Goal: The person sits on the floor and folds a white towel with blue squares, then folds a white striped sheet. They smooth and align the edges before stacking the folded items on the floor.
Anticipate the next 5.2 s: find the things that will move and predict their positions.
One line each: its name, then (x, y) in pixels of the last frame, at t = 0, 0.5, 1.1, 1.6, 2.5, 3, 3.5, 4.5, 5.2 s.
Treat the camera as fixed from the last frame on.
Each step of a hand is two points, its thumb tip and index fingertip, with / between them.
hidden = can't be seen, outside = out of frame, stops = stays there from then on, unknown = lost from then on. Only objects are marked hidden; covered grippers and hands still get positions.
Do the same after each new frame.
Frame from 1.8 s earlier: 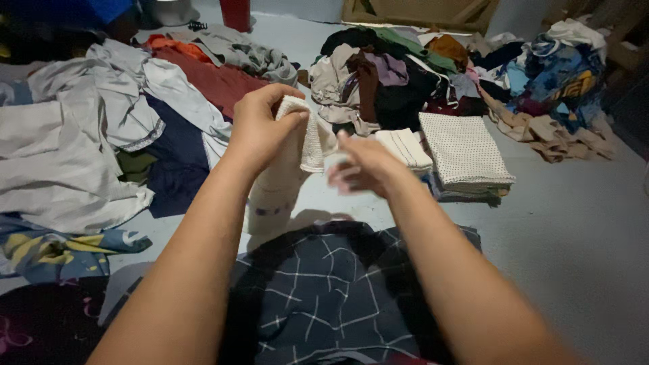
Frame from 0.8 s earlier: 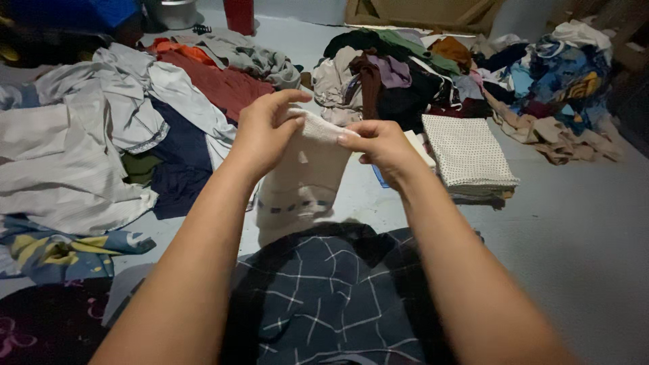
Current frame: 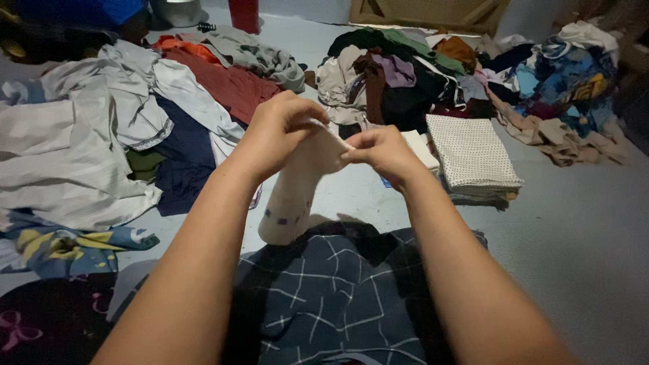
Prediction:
white towel with blue squares: (302, 178) (325, 180) (325, 175) (325, 171) (322, 203) (322, 197) (323, 186) (315, 176) (313, 173)
left hand: (313, 132)/(325, 121) (306, 158)/(303, 142) (303, 148)/(296, 130) (299, 139)/(303, 132) (296, 227)/(296, 218) (326, 203)/(320, 197) (322, 177)/(327, 172) (294, 147)/(297, 144) (270, 148)/(274, 148)
right hand: (345, 160)/(343, 151) (360, 146)/(359, 139) (366, 148)/(360, 131) (365, 144)/(363, 136) (350, 228)/(345, 220) (330, 193)/(324, 181) (343, 193)/(339, 177) (352, 200)/(351, 190) (375, 162)/(373, 154)

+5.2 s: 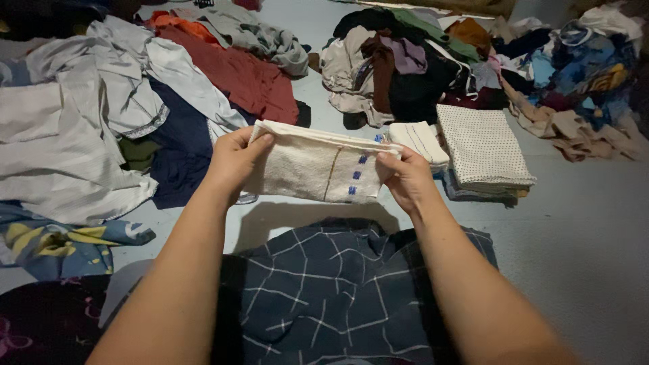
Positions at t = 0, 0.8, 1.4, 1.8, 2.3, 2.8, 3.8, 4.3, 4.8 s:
white towel with blue squares: (316, 165) (315, 175) (315, 197) (312, 195) (313, 195) stops
left hand: (271, 138)/(276, 137) (272, 158)/(272, 154) (275, 214)/(269, 200) (289, 221)/(290, 209) (286, 211)/(286, 208) (269, 212)/(274, 207) (270, 212)/(262, 197) (290, 208)/(289, 198) (302, 224)/(302, 224)
right hand: (383, 154)/(380, 146) (362, 173)/(359, 164) (367, 212)/(368, 206) (357, 214)/(364, 217) (357, 212)/(364, 217) (361, 205)/(362, 206) (357, 216)/(367, 212) (358, 192)/(361, 188) (358, 188)/(364, 182)

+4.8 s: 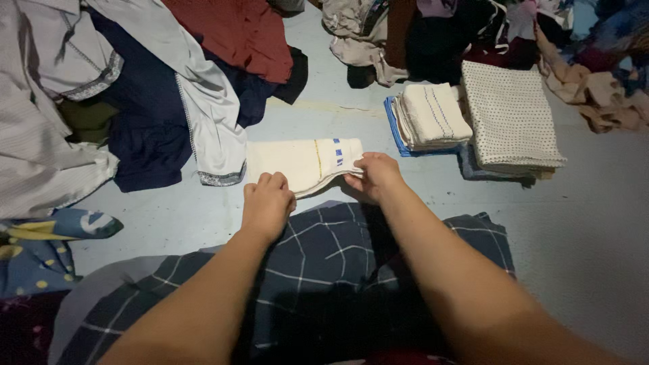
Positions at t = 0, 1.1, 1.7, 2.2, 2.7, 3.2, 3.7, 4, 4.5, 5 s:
white towel with blue squares: (304, 165) (314, 168) (315, 170) (309, 169) (293, 167) (287, 174) stops
left hand: (290, 208)/(291, 208) (191, 176)/(177, 160) (248, 196)/(201, 143) (305, 214)/(315, 184) (272, 160)/(281, 161) (268, 182)/(277, 142) (267, 187)/(254, 151) (277, 181)/(280, 151) (275, 182)/(265, 153) (272, 191)/(257, 192)
right hand: (357, 163)/(363, 154) (364, 169)/(374, 159) (357, 164)/(359, 163) (336, 167)/(337, 139) (289, 185)/(285, 159) (298, 182)/(301, 154) (289, 188)/(295, 158) (282, 179)/(287, 149) (279, 182)/(291, 152) (280, 166)/(280, 171)

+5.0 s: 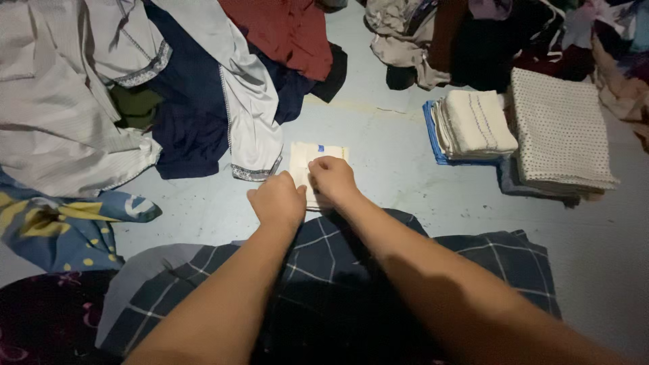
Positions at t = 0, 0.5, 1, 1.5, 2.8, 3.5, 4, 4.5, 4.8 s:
white towel with blue squares: (316, 174) (312, 173) (340, 182) (352, 151) (353, 163) (347, 166) (341, 170) (311, 178) (318, 181)
left hand: (303, 189)/(287, 188) (324, 190)/(323, 182) (297, 187)/(285, 172) (316, 151)/(327, 162) (331, 153)/(328, 145) (326, 151)/(320, 148) (311, 137)/(303, 148) (298, 173)/(287, 168) (289, 181)/(278, 171)
right hand: (312, 163)/(311, 169) (314, 163)/(314, 168) (376, 177)/(377, 175) (373, 140)/(364, 119) (361, 148)/(352, 130) (359, 150)/(366, 128) (341, 159)/(341, 125) (328, 166)/(327, 150) (359, 190)/(355, 175)

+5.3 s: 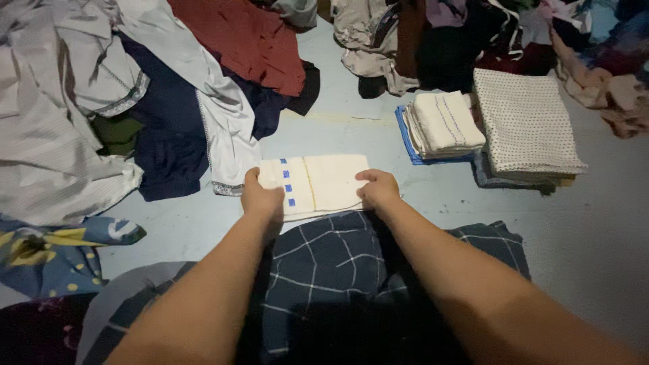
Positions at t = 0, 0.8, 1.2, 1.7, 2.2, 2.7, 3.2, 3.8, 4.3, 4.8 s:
white towel with blue squares: (316, 185) (321, 185) (327, 185) (354, 162) (363, 171) (364, 170) (362, 169) (358, 167) (361, 175) (419, 131)
left hand: (281, 191)/(260, 167) (272, 201)/(277, 181) (283, 192)/(291, 172) (364, 179)/(349, 137) (346, 185)/(345, 162) (361, 188)/(352, 163) (341, 154)/(343, 143) (340, 157)/(323, 148) (346, 181)/(329, 180) (385, 141)/(379, 115)
right hand: (362, 192)/(358, 176) (341, 197)/(350, 172) (332, 184)/(344, 172) (356, 161)/(354, 159) (367, 178)/(366, 171) (375, 178)/(385, 171) (348, 175)/(354, 153) (347, 174)/(357, 152) (365, 188)/(382, 186) (418, 140)/(424, 134)

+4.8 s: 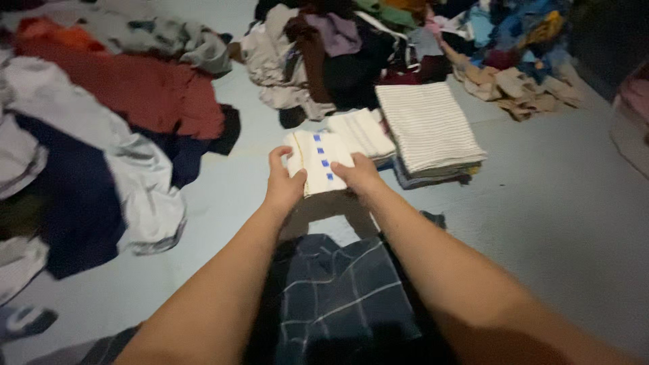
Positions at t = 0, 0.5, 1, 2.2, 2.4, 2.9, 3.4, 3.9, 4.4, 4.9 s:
white towel with blue squares: (319, 160) (361, 132) (363, 125) (357, 129) (363, 141) stops
white striped sheet: (16, 264) (16, 264) (16, 264) (16, 264) (16, 264) (16, 264) (16, 264) (16, 264) outside outside
left hand: (302, 172)/(290, 149) (344, 144)/(337, 119) (356, 148)/(345, 129) (348, 150)/(341, 134) (348, 163)/(336, 139) (280, 196)/(260, 154) (150, 252)/(108, 207) (48, 285)/(16, 268) (31, 291)/(5, 283) (40, 266)/(26, 272)
right hand: (333, 164)/(341, 157) (375, 148)/(371, 123) (380, 143)/(371, 132) (346, 145)/(350, 129) (348, 146)/(354, 125) (266, 164)/(270, 141) (122, 222)/(123, 198) (64, 268)/(66, 252) (76, 293)/(63, 279) (68, 291)/(68, 278)

